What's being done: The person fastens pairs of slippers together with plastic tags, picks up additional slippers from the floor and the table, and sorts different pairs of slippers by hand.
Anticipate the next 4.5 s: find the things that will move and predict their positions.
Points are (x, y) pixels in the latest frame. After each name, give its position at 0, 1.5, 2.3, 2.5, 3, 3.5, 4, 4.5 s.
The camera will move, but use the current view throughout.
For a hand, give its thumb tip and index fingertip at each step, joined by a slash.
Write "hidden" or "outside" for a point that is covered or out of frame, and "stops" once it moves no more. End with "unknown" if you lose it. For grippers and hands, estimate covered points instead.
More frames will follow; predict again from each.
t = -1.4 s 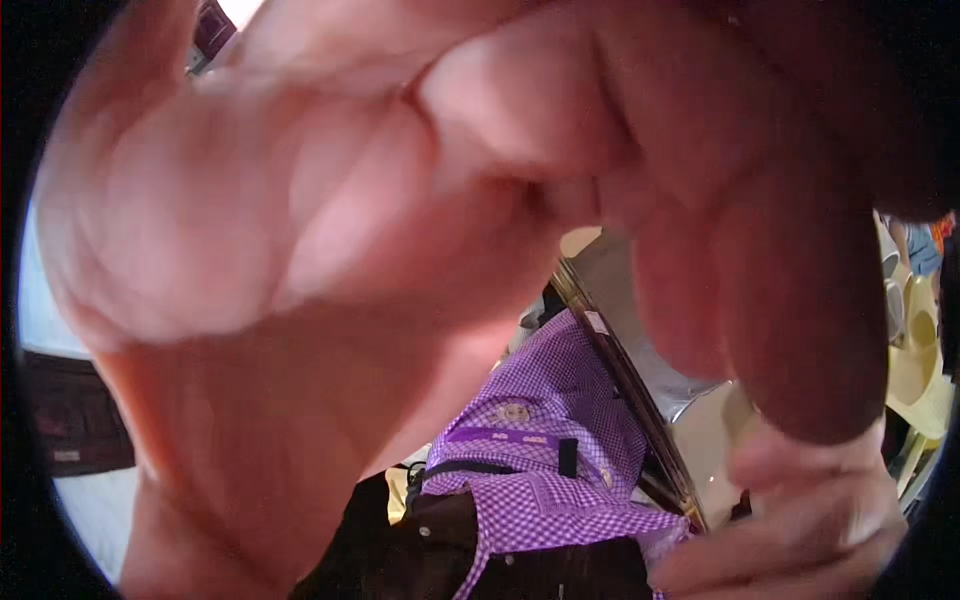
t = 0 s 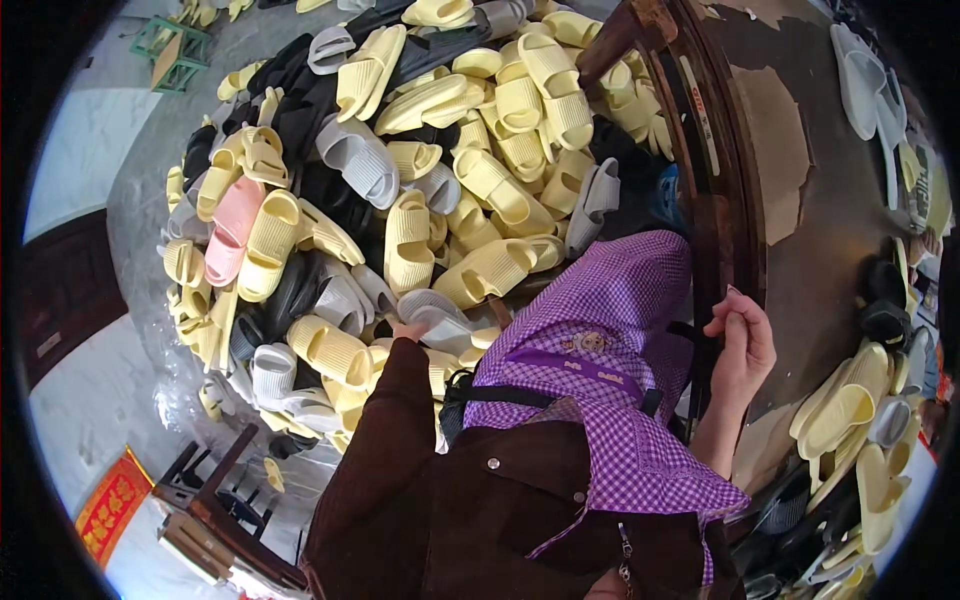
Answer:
grey ribbed slipper: (438, 319) (865, 247) stops
yellow ribbed slipper: (333, 351) (333, 351) (333, 351) (335, 351) (337, 351) (345, 255) (840, 194) (844, 193)
left hand: (424, 321)/(395, 320) (800, 309)/(828, 304) (396, 371)/(394, 380) (365, 374)/(372, 385) (328, 337)/(324, 338) (354, 258)/(363, 249) (806, 215)/(803, 150) (425, 351)/(424, 348)
right hand: (736, 312)/(730, 295) (662, 364)/(661, 354) (772, 280)/(769, 260) (771, 273)/(766, 253) (755, 313)/(752, 299) (764, 353)/(767, 344) (752, 375)/(755, 368) (773, 370)/(776, 354)

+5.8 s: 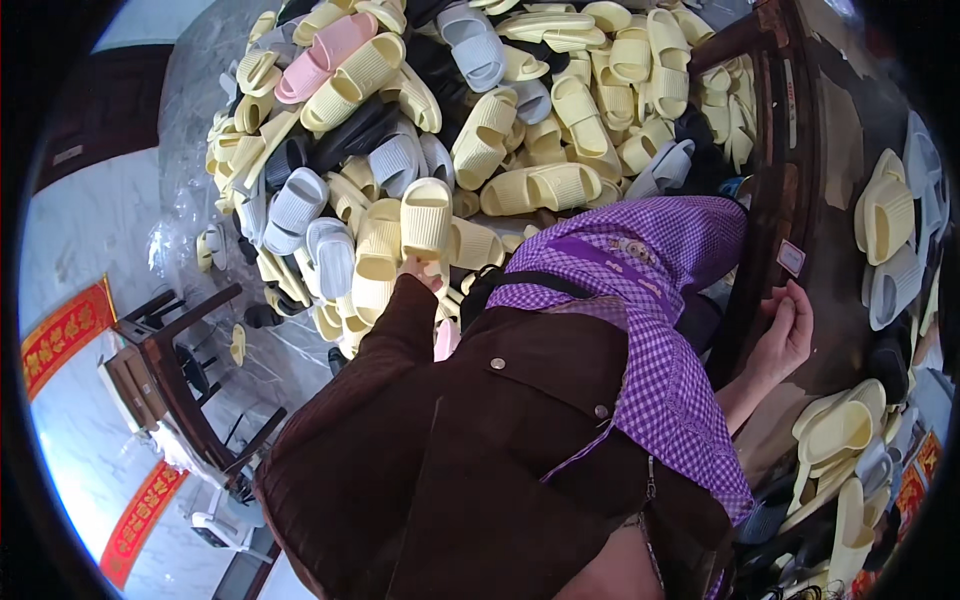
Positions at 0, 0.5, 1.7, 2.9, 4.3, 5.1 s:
grey ribbed slipper: (894, 285) (894, 285) (894, 285) (887, 431) (832, 321) (847, 285)
grey ribbed slipper: hidden hidden hidden hidden (837, 258) (786, 300)
yellow ribbed slipper: (888, 210) (888, 210) (884, 222) (894, 191) stops
yellow ribbed slipper: (426, 228) (589, 14) (894, 132) stops
left hand: (420, 246)/(425, 250) (549, 33)/(558, 44) (899, 251)/(910, 240) (929, 280)/(923, 264) (748, 355)/(745, 357) (846, 298)/(837, 299)
right hand: (789, 298)/(791, 280) (795, 330)/(799, 319) (790, 360)/(801, 352) (851, 482)/(857, 468) (801, 395)/(799, 382) (833, 359)/(836, 341)

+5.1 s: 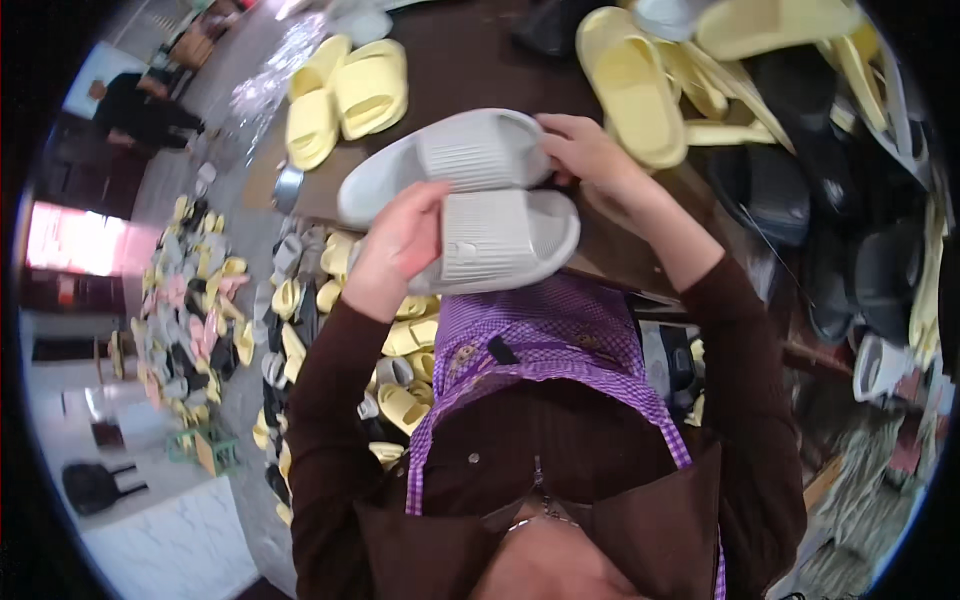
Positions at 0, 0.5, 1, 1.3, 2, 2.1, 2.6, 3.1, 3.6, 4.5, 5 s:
grey ribbed slipper: (447, 162) (547, 141) stops
grey ribbed slipper: (477, 240) (454, 162) (468, 139) stops
tagged pair of yellow slippers: (773, 22) (773, 22) (773, 22) (773, 22) (773, 22) (773, 22) (773, 22) (773, 22) (773, 22) (675, 73) (715, 73)
thin plastic tag: hidden hidden hidden hidden (686, 253) (640, 221) (396, 147) (415, 141) hidden hidden (272, 270)
left hand: (439, 185)/(459, 178) (457, 79)/(485, 73) (544, 192)/(561, 188) (582, 235)/(596, 230) (663, 261)/(672, 262) (657, 248)/(668, 248) (437, 162)/(458, 153) (435, 183)/(463, 180) (478, 173)/(506, 178) (485, 184)/(505, 185) (290, 280)/(303, 268)
right hand: (539, 144)/(527, 137) (681, 251)/(687, 237) (723, 322)/(723, 302) (720, 328)/(721, 312) (714, 267)/(719, 254) (720, 264)/(724, 249) (738, 243)/(736, 236) (747, 246)/(741, 232) (755, 249)/(755, 234) (757, 177)/(743, 150) (781, 178)/(761, 153)

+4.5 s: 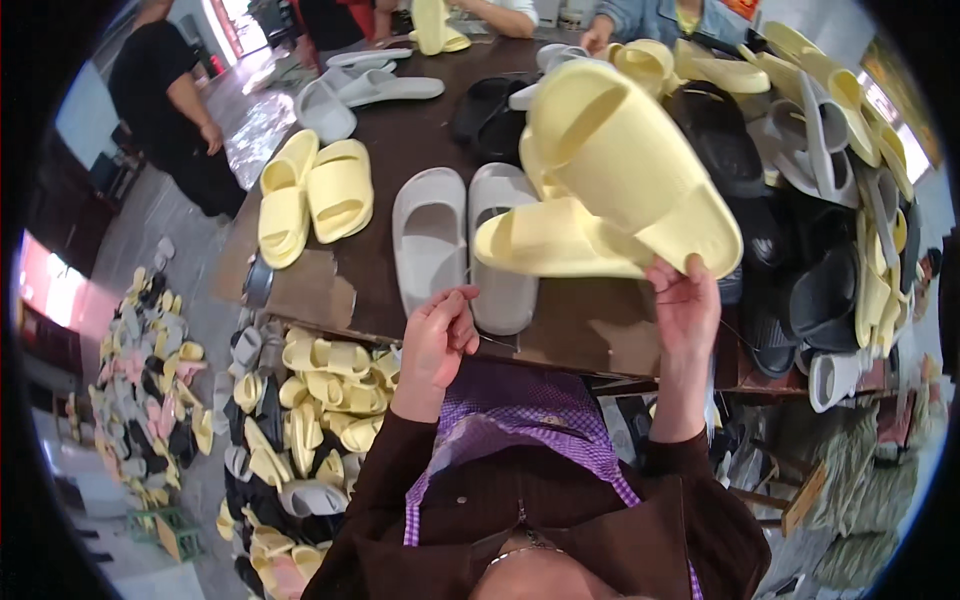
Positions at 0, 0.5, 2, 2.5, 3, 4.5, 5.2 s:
tagged pair of yellow slippers: (622, 180) (657, 169) (646, 179) (630, 117) (499, 28) hidden hidden
thin plastic tag: hidden (255, 366) (231, 307) (388, 251) (384, 276) hidden hidden
left hand: (457, 293)/(473, 293) (273, 378)/(285, 366) (250, 327)/(265, 310) (376, 268)/(382, 263) (380, 293)/(386, 289) (382, 300)/(388, 311) (394, 269)/(398, 279)
right hand: (695, 261)/(682, 238) (718, 254)/(699, 235) (729, 243)/(715, 223) (699, 151)/(686, 137) (597, 100)/(577, 111) unknown

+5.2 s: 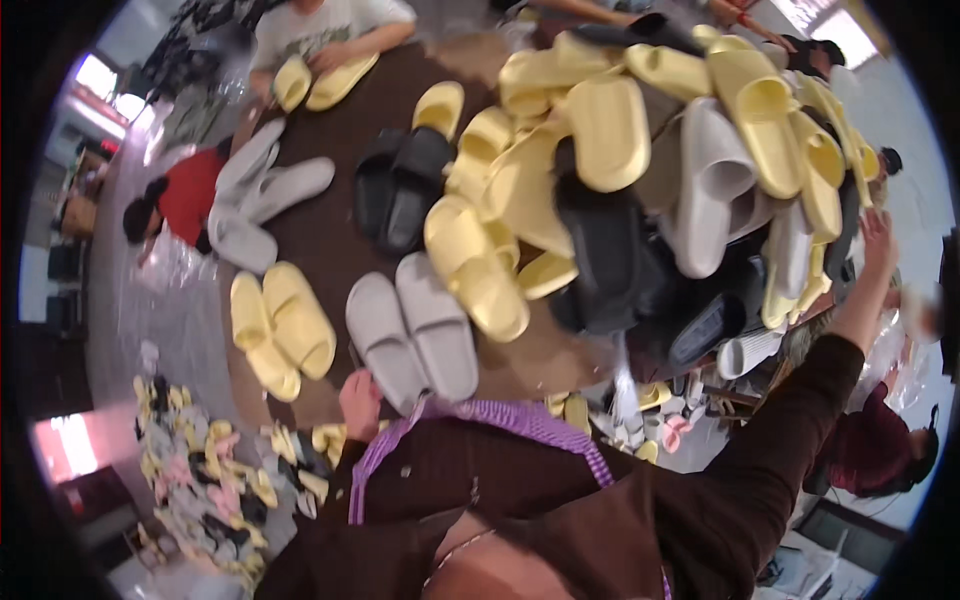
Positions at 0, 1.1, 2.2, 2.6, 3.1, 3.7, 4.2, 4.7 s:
black slipper with sole sticker: (600, 247) (600, 247) (600, 247) (600, 247) (512, 314) (516, 333) (520, 330) (524, 327)
left hand: (367, 376)/(372, 378) (383, 383)/(396, 388) (398, 396)/(400, 393) (405, 387)/(405, 385) (403, 394)/(402, 391) (357, 357)/(364, 326) (152, 487)/(73, 348) unknown
right hand: (877, 206)/(870, 200) (385, 362)/(384, 363) (499, 353)/(495, 355) (494, 351)/(490, 349) (512, 357)/(511, 357) (537, 325)/(562, 305) (546, 336)/(578, 305) (532, 351)/(566, 318)

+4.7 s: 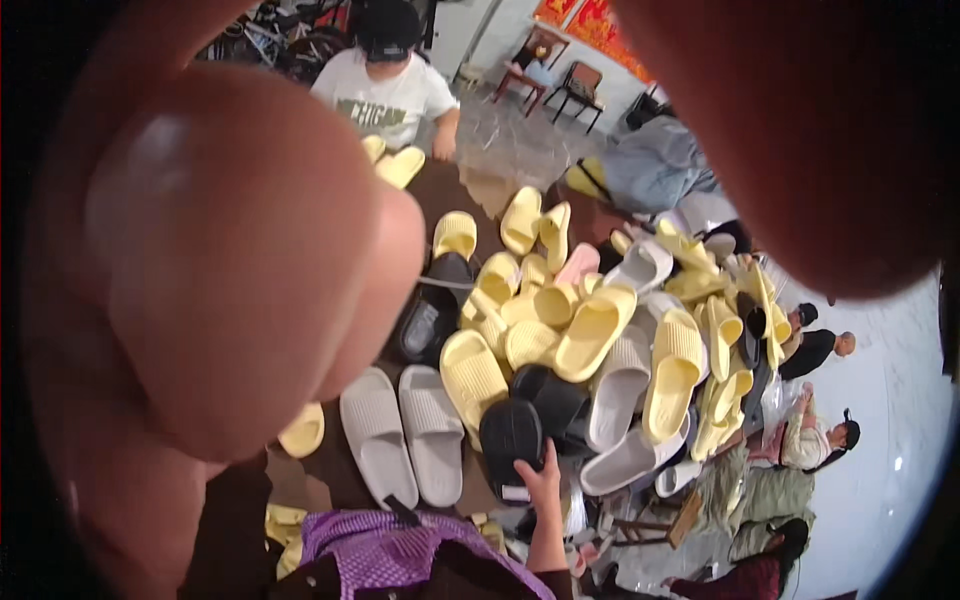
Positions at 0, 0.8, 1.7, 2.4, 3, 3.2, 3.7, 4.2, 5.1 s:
black slipper with sole sticker: (511, 447) (542, 437) (588, 401) (567, 432) (550, 436) (545, 434) (517, 423) (513, 421) (507, 418)
tagged pair of grey slippers: (633, 456) (633, 456) (633, 456) (633, 456) (633, 456) (633, 456) (619, 461) (650, 444) (727, 371)
right hand: (516, 468)/(545, 445) (533, 458)/(567, 429) (591, 428)/(626, 397) (536, 453)/(576, 425) (523, 458)/(559, 426) (524, 457)/(555, 425) (636, 465)/(664, 465) (641, 453)/(661, 452) (734, 372)/(749, 370)

